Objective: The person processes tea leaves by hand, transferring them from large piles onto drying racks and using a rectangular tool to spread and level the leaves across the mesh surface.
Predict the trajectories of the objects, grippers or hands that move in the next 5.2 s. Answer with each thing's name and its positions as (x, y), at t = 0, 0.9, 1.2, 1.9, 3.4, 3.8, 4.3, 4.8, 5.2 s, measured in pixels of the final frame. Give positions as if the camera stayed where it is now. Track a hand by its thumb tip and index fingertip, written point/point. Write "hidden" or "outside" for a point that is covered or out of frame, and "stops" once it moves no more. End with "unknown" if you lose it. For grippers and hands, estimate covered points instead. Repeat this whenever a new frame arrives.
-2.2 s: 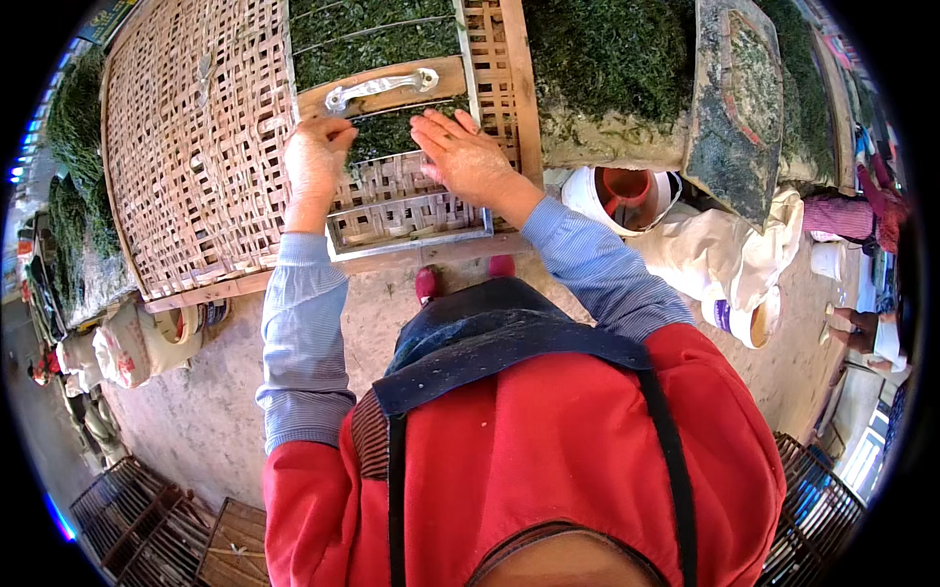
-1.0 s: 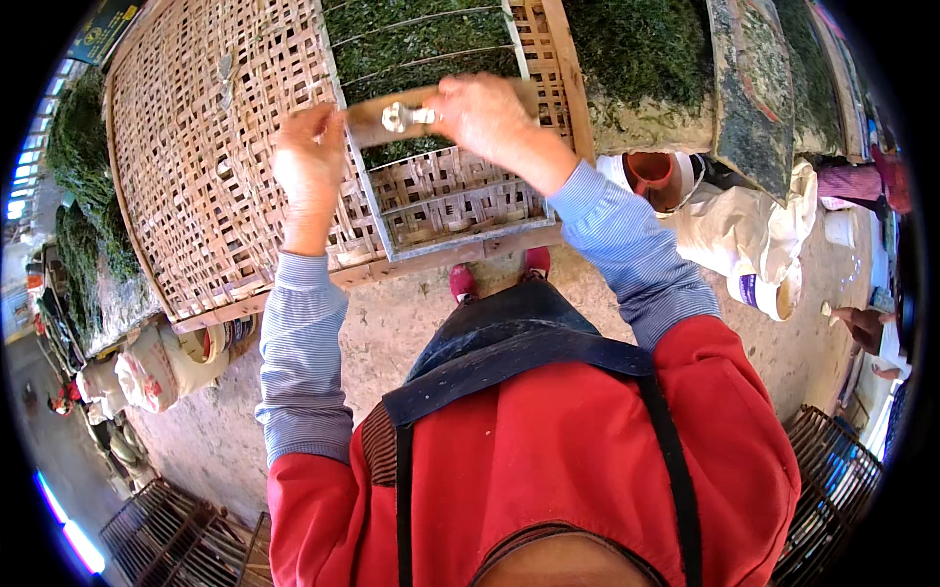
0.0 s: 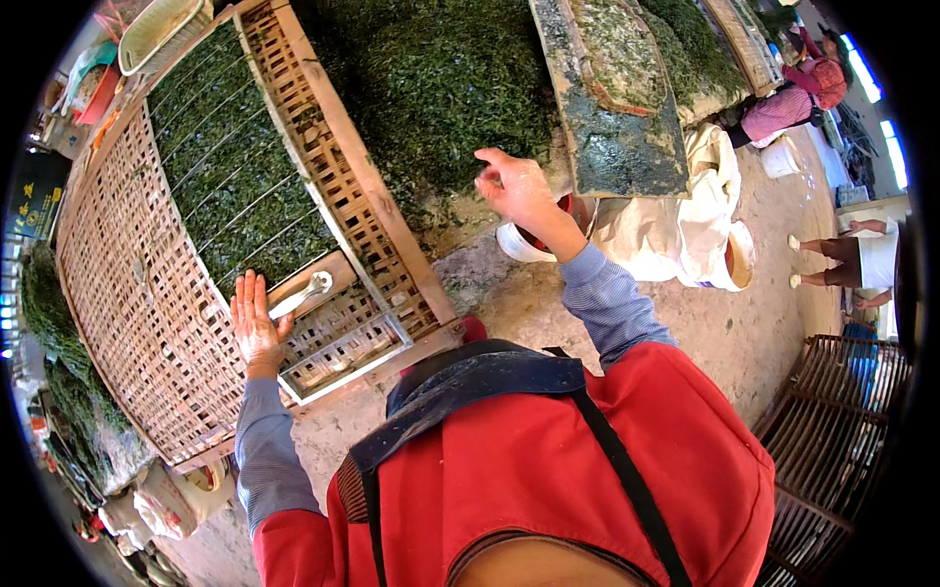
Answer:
bunch of stringy green leaves: hidden (443, 65) (429, 40) (461, 29) (448, 31) outside (409, 75) (393, 83) (394, 126)
left hand: (283, 312)/(259, 276) (290, 326)/(252, 284) (230, 131)/(234, 77) (467, 42)/(471, 53) outside outside (354, 16)/(398, 25) (376, 27)/(379, 33) (387, 91)/(383, 93)
right hand: (480, 183)/(478, 158) (448, 75)/(444, 49) (451, 38)/(452, 11) (471, 18)/outside (473, 29)/outside (377, 48)/(386, 50) (397, 28)/(396, 29) (410, 117)/(412, 123) (427, 124)/(438, 128)

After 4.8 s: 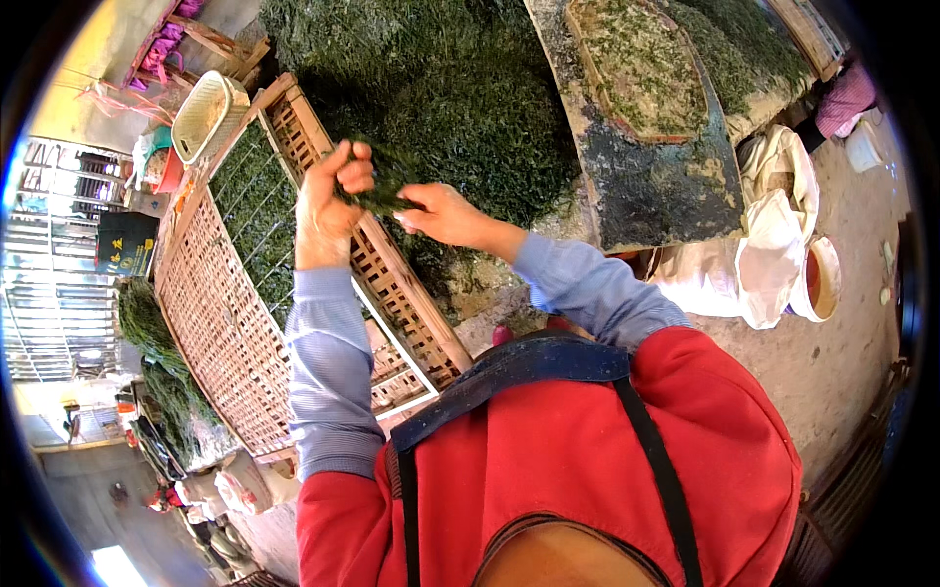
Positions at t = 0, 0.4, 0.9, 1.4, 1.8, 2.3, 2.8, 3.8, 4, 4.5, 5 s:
bunch of stringy green leaves: (376, 188) (392, 221) (410, 222) (464, 300) (393, 342) (387, 349) (363, 369) (382, 360) (379, 361) (375, 366) (370, 365)
left hand: (344, 142)/(351, 145) (377, 192)/(383, 186) (364, 195)/(399, 191) (467, 325)/(460, 313) (372, 369)/(365, 343) (354, 372)/(350, 373) (314, 388)/(316, 378) (360, 391)/(346, 374) (364, 393)/(345, 376) (371, 394)/(354, 374) (387, 392)/(372, 369)
right hand: (399, 215)/(406, 216) (421, 214)/(434, 213) (494, 216)/(503, 228) (465, 241)/(457, 250) (419, 282)/(418, 294) (441, 302)/(452, 288) (368, 363)/(372, 358) (499, 238)/(501, 233) (513, 210)/(524, 196) (478, 269)/(481, 263) (422, 348)/(408, 324)

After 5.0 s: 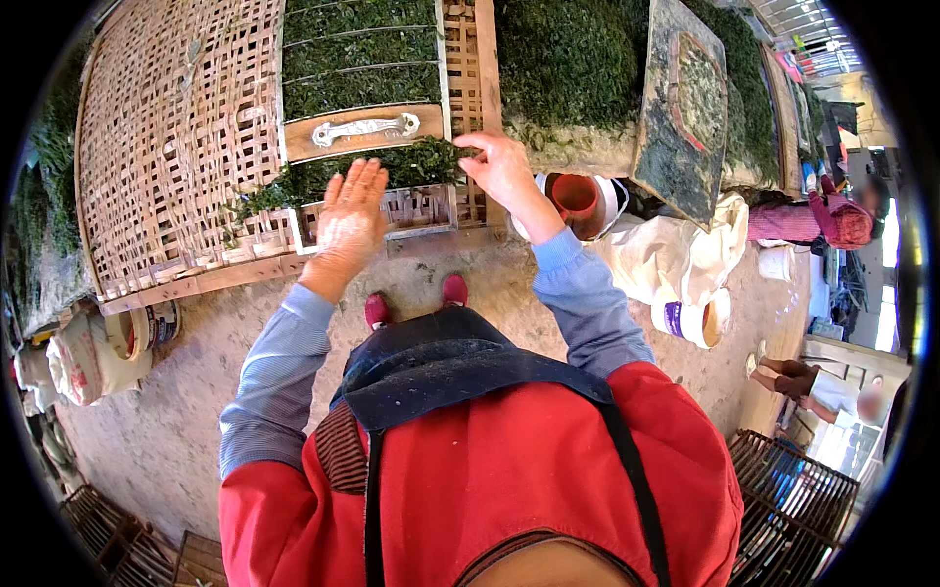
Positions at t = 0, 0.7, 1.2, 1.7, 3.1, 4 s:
wooden press board with metal handle: (364, 131) (364, 131) (364, 131) (364, 131) (364, 131) (363, 173)
bunch of stringy green leaves: (379, 167) (348, 176) (351, 174) (368, 175) (364, 170) hidden
left hand: (377, 213)/(383, 171) (419, 205)/(428, 172) (314, 189)/(314, 175) (272, 199)/(280, 164) (327, 198)/(327, 182) (355, 189)/(346, 135)
right hand: (462, 172)/(460, 139) (421, 183)/(417, 157) (391, 205)/(399, 170) (318, 237)/(309, 193) (397, 206)/(411, 170) (370, 182)/(365, 158)

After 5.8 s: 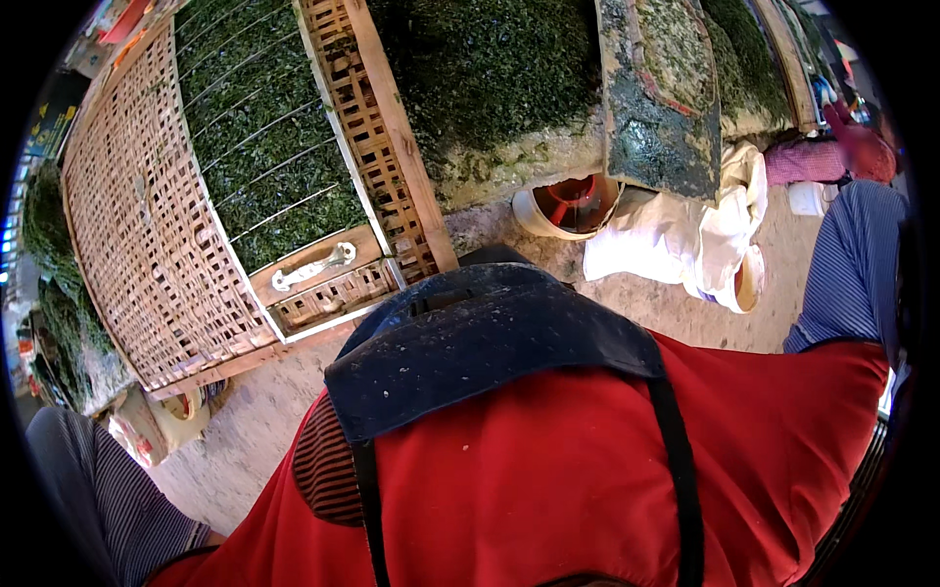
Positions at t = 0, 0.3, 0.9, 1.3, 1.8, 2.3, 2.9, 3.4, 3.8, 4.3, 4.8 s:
bunch of stringy green leaves: hidden hidden hidden hidden hidden hidden hidden (500, 20) outside outside outside
left hand: (340, 250)/(353, 207) (350, 238)/(367, 194) (390, 207)/(407, 172) (400, 159)/(410, 132) (385, 145)/(395, 121) (342, 141)/(353, 118) unknown

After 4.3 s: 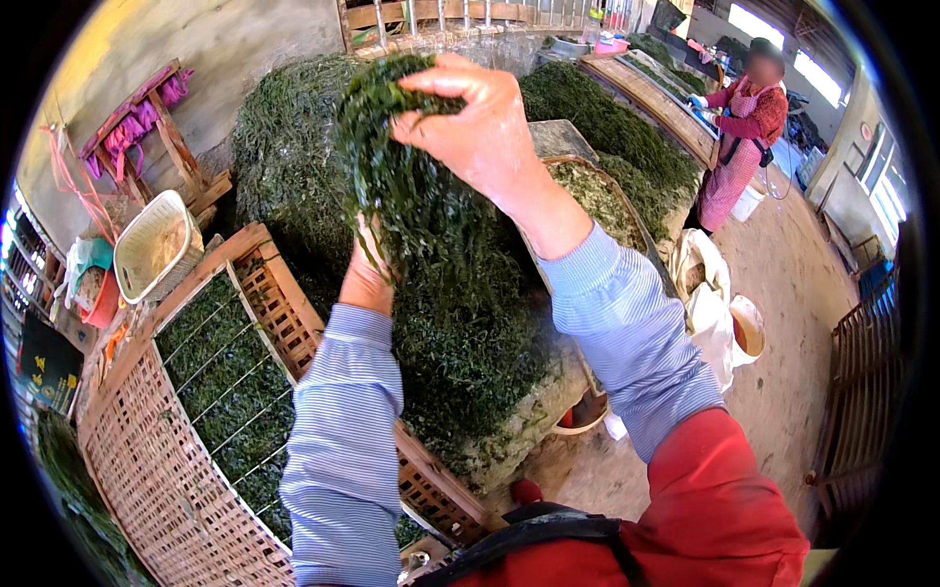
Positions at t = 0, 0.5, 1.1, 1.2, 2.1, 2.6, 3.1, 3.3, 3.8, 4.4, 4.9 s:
bunch of stringy green leaves: (404, 161) (458, 286) (393, 251) (376, 222) (376, 231) (365, 184) (357, 161) (308, 98) (195, 230) (432, 331) (401, 231)
left hand: (343, 176)/(407, 171) (450, 304)/(448, 314) (387, 159)/(401, 174) (358, 123)/(370, 139) (350, 113)/(357, 131) (298, 17)/(346, 43) outside unknown
right hand: (388, 135)/(395, 96) (481, 249)/(484, 224) (404, 304)/(412, 264) (417, 307)/(416, 290) (410, 268)/(416, 275) (449, 283)/(434, 258) (465, 374)/(455, 347) (471, 361)/(471, 346) (429, 340)/(428, 338) (478, 351)/(485, 321) (541, 328)/(533, 300)

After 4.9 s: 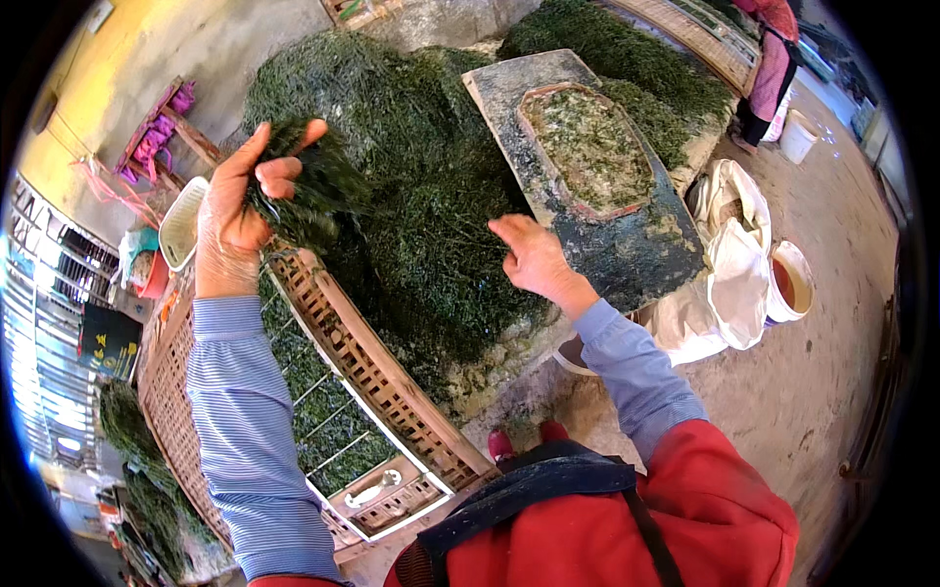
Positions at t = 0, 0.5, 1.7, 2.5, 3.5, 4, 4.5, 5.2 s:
bunch of stringy green leaves: (311, 183) (488, 357) (395, 503) (410, 497) (398, 499) (389, 503) (396, 501) (370, 518)
left hand: (267, 129)/(304, 127) (497, 386)/(498, 379) (381, 519)/(379, 516) (395, 523)/(382, 510) (399, 521)/(383, 507) (421, 519)/(410, 504) (448, 503)/(434, 482) (431, 501)/(426, 492)
right hand: (513, 257)/(503, 230) (517, 300)/(475, 309) (411, 487)/(415, 485) (449, 392)/(442, 374) (458, 400)/(463, 391) (439, 472)/(425, 467) (453, 470)/(439, 450) (409, 509)/(396, 497)

